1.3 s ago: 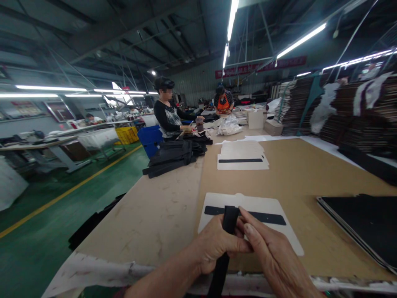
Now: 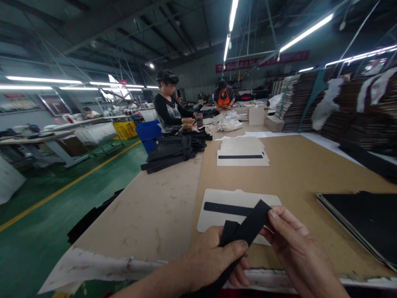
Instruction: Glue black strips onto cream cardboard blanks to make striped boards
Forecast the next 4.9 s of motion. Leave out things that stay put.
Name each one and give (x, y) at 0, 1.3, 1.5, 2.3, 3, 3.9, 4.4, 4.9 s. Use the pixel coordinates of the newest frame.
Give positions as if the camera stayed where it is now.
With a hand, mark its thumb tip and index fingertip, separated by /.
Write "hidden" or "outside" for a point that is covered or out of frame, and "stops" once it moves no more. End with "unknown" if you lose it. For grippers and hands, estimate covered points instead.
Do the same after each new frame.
black strip: (247, 233) (234, 195) (234, 196) (234, 198) (235, 198) (240, 196) stops
bunch of black strips: (225, 244) (180, 212) (181, 213) (180, 214) (181, 214) (175, 211) stops
left hand: (256, 242)/(249, 257) (204, 216)/(212, 207) (204, 216)/(211, 207) (206, 220)/(210, 210) (207, 219)/(210, 209) (202, 215)/(211, 207) stops
right hand: (266, 218)/(262, 223) (218, 190)/(218, 193) (218, 191)/(218, 194) (219, 193)/(217, 196) (220, 193)/(219, 191) (273, 195)/(274, 195) (271, 194)/(273, 194) (272, 195)/(272, 197)

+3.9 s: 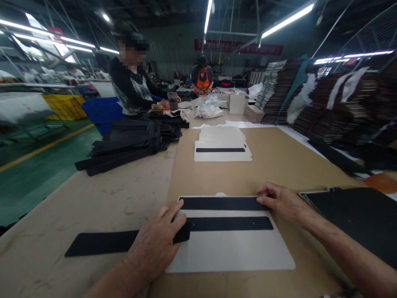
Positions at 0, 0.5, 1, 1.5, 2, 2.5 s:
bunch of black strips: (127, 241) (127, 241) (129, 240) (144, 220) (142, 237) (156, 247)
left hand: (173, 236)/(185, 222) (172, 236)/(186, 221) (173, 236)/(185, 221) (195, 223)/(207, 201) (185, 225)/(197, 201) (202, 241)/(211, 211)
right hand: (259, 199)/(260, 198) (257, 197)/(258, 197) (257, 198)/(257, 200) (248, 213)/(225, 199) (276, 214)/(258, 207) (258, 204)/(239, 199)

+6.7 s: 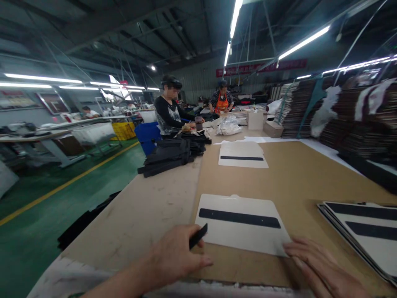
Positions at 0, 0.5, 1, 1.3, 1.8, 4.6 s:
bunch of black strips: (195, 238) (223, 274) (227, 278) (228, 271) (228, 268) (166, 227)
left hand: (210, 263)/(207, 242) (268, 278)/(258, 259) (266, 271)/(257, 254) (235, 221)/(249, 253) (228, 215)/(249, 252) (197, 219)/(205, 219)

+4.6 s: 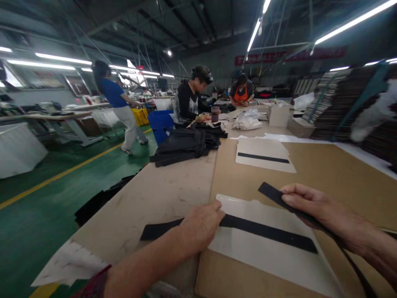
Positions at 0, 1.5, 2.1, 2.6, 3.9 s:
black strip: (307, 218) (252, 208) (261, 206) (256, 208) (252, 205)
bunch of black strips: (177, 226) (183, 229) (184, 227) (181, 225) (183, 220)
left hand: (212, 223)/(221, 224) (214, 227)/(223, 218) (212, 226)/(222, 219) (209, 222)/(221, 215) (216, 213)/(234, 199)
right hand: (285, 195)/(281, 200) (232, 200)/(229, 203) (265, 210)/(255, 201) (295, 220)/(300, 218) (286, 221)/(261, 202)

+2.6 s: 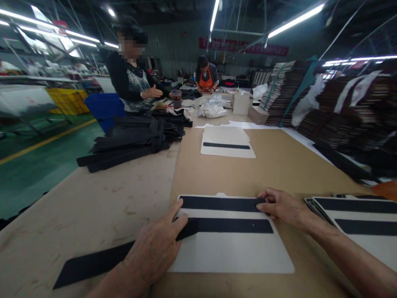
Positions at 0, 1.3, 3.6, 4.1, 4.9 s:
cream cardboard blank with black stripe: (228, 232) (228, 232) (378, 230) (366, 226) (346, 219)
bunch of black strips: (127, 252) (127, 249) hidden (174, 215) (208, 149)
left hand: (169, 235)/(185, 220) (176, 223)/(198, 199) unknown
right hand: (256, 207)/(260, 204) (249, 212)/(226, 197) outside unknown

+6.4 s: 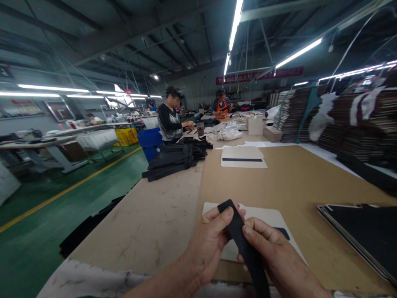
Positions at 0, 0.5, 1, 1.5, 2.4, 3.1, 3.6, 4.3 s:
bunch of black strips: (247, 250) (288, 213) (247, 209) (242, 210) (242, 209) (240, 210) stops
left hand: (231, 209)/(238, 211) (216, 231)/(222, 225) (215, 229)/(218, 224) (214, 231)/(216, 224) (211, 229)/(217, 223) (211, 227)/(217, 219) (211, 227)/(218, 220) (227, 227)/(224, 207)
right hand: (242, 224)/(245, 242) (257, 195)/(265, 206) (222, 202)/(226, 207) (220, 204)/(222, 209) (274, 210)/(276, 210) (278, 215)/(277, 211) (279, 215)/(276, 210) (278, 217)/(264, 212)

